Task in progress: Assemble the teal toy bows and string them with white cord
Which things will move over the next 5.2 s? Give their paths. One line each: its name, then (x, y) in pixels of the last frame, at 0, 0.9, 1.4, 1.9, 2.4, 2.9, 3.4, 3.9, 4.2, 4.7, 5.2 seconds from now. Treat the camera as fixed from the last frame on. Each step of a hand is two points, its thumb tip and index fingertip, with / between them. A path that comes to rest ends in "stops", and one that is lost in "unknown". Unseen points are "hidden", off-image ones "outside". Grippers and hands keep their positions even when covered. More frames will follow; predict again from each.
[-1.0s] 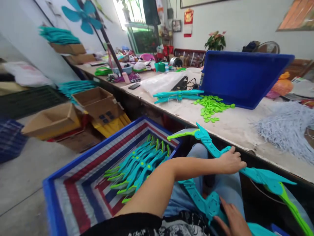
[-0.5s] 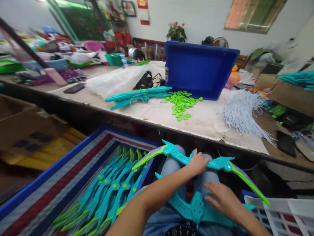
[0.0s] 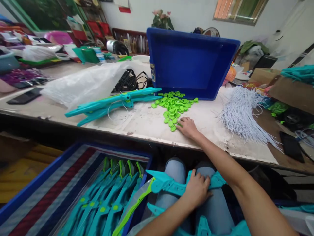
teal toy bow with green tips: (197, 187) (196, 188) (202, 181) (204, 187) (202, 187) (204, 188) (202, 187) (202, 186) (202, 187) (204, 188) (201, 185)
small green plastic cap: (179, 123) (216, 144) (217, 144) (205, 188) (203, 188) (204, 187) (204, 190) (204, 192) (203, 193) (204, 193) hidden
left hand: (213, 196)/(209, 178) (202, 205)/(203, 176) (205, 184)/(200, 182) (207, 175)/(196, 179) (206, 187)/(199, 180) (208, 181)/(200, 183) (207, 189)/(199, 183) (207, 191)/(201, 182) (208, 194)/(200, 183) (206, 195)/(203, 181) (203, 202)/(207, 184)
right hand: (177, 126)/(177, 122) (215, 146)/(211, 143) (217, 144)/(215, 140) (205, 195)/(203, 185) (200, 190)/(202, 181) (203, 194)/(202, 181) (203, 194)/(201, 183) (199, 193)/(202, 172) (199, 197)/(201, 172) (203, 196)/(199, 173) (193, 128)/(193, 128)

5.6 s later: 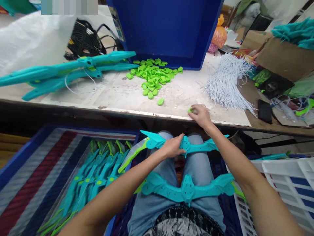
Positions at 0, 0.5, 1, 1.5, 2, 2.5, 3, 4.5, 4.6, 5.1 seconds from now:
teal toy bow with green tips: (187, 188) (187, 188) (187, 188) (187, 188) (189, 189) (186, 182) (187, 185) (186, 191) (187, 188) (186, 187)
small green plastic cap: (190, 111) (185, 144) stops
small green plastic cap: (160, 102) (160, 102) (160, 102) (160, 102) (180, 106) (188, 123) (188, 185) hidden hidden hidden
small green plastic cap: hidden hidden hidden hidden hidden (151, 99) (151, 99) (170, 109) (182, 109) (186, 112)
left hand: (185, 152)/(184, 134) (184, 138)/(184, 142) (186, 141)/(184, 138) (185, 140)/(184, 134) (188, 209)/(186, 175) (188, 181)/(186, 174) (192, 172)/(189, 177) (183, 203)/(182, 189) (186, 197)/(181, 189) (189, 182)/(185, 183)
right hand: (190, 112)/(190, 111) (185, 148)/(183, 145) (182, 148)/(185, 132) (177, 123)/(174, 120) (178, 107)/(178, 105) (186, 126)/(185, 121) (189, 193)/(184, 187) (168, 108)/(172, 106) (178, 108)/(184, 105) (189, 115)/(185, 113)

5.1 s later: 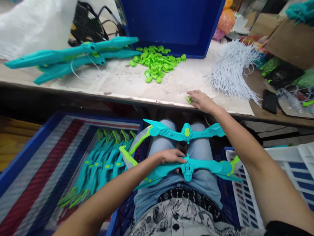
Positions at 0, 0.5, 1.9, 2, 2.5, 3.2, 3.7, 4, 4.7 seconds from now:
teal toy bow with green tips: (187, 133) (187, 133) (187, 133) (187, 133) (175, 134) (174, 133) (177, 135) stops
teal toy bow with green tips: (187, 168) (187, 170) (185, 156) (184, 158) (178, 162) stops
small green plastic cap: (187, 132) (187, 132) (187, 132) (187, 132) (175, 132) (175, 132) (177, 134) stops
small green plastic cap: hidden hidden (184, 158) (183, 159) (177, 162) stops
small green plastic cap: (189, 100) (187, 169) hidden hidden hidden hidden hidden hidden hidden
white cord: hidden hidden hidden hidden hidden (230, 138) (228, 135) (227, 134) (224, 135)
right hand: (192, 103)/(188, 101) (190, 175)/(186, 169) (189, 168)/(188, 159) (204, 155)/(202, 151) (240, 96)/(241, 95) (250, 163)/(248, 166) (255, 179)/(250, 179) (251, 180)/(248, 181) (251, 178)/(246, 178)

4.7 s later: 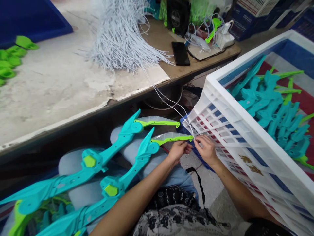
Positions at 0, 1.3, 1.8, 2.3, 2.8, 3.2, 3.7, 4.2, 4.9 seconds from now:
teal toy bow with green tips: (91, 162) (91, 162) (91, 162) (91, 162) (91, 162) (92, 161) (92, 160) (107, 152) (83, 152)
teal toy bow with green tips: (112, 189) (112, 189) (115, 204) (112, 201) stops
small green plastic cap: (111, 190) (111, 190) (114, 208) (113, 205) (113, 202) stops
white cord: (174, 109) (164, 182) stops
white cord: (174, 103) (187, 131) (182, 123) (180, 124) (179, 124) (161, 132) (67, 186) outside outside
left hand: (191, 141)/(191, 144) (83, 231)/(90, 215) (135, 178)/(141, 175) (174, 131)/(177, 128) (179, 128)/(179, 130) (154, 137)/(155, 138) unknown
right hand: (195, 140)/(193, 142) (195, 139)/(198, 139) (182, 124)/(182, 126) (180, 124)/(178, 126) (179, 124)/(179, 123) (173, 123)/(171, 119) (171, 118)/(171, 114) (73, 182)/(49, 182) (72, 166)/(66, 160)

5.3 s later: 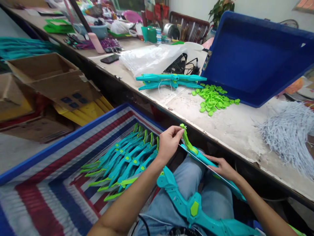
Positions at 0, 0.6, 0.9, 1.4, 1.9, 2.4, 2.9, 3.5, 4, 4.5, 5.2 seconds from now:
teal toy bow with green tips: (216, 167) (208, 170) (208, 173) (214, 184) (216, 185) (217, 185) (217, 186) (217, 188) (213, 186) (212, 184) (238, 191)
small green plastic cap: hidden hidden hidden hidden (217, 181) (217, 182) (217, 181) hidden hidden hidden (241, 193)
white cord: (209, 168) (204, 184) (207, 192) (189, 163) (181, 164) (181, 163) (184, 163) (186, 168) (211, 233) outside (207, 225)
left hand: (183, 129)/(183, 129) (183, 152)/(181, 146) (185, 157)/(183, 151) (187, 160)/(192, 165) (183, 165)/(181, 165) (185, 163)/(182, 162) (189, 167)/(185, 167) (189, 173)/(186, 174) (184, 178)/(183, 179) (188, 177)/(185, 178) (188, 168)/(181, 170)
right hand: (206, 166)/(201, 155) (189, 152)/(184, 145) (186, 156)/(187, 158) (192, 167)/(189, 171) (186, 169)/(183, 170) (185, 172)/(180, 172) (187, 168)/(180, 162) (189, 171)/(185, 175) (191, 170)/(190, 174) (187, 152)/(186, 152) (198, 151)/(192, 147)

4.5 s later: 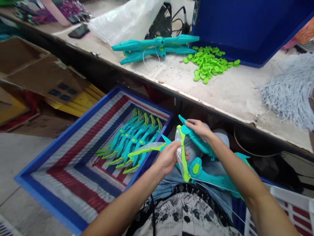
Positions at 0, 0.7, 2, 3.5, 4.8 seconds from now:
teal toy bow with green tips: (209, 146) (229, 146) (218, 139) stops
teal toy bow with green tips: (196, 168) (196, 168) (196, 171) (206, 181) (201, 192)
small green plastic cap: hidden (232, 146) (219, 137) stops
small green plastic cap: (196, 168) (196, 168) hidden hidden (199, 193)
white cord: (201, 187) (201, 187) (195, 188) (171, 197) (161, 202)
white cord: (218, 187) (201, 173) (217, 164) stops
left hand: (184, 141)/(182, 144) (180, 131)/(174, 135) (148, 177)/(147, 182) (131, 145)/(136, 145) (133, 147)/(135, 144)
right hand: (182, 122)/(182, 122) (190, 115)/(185, 114) (178, 151)/(173, 149) (156, 163)/(151, 148) (131, 145)/(134, 147)

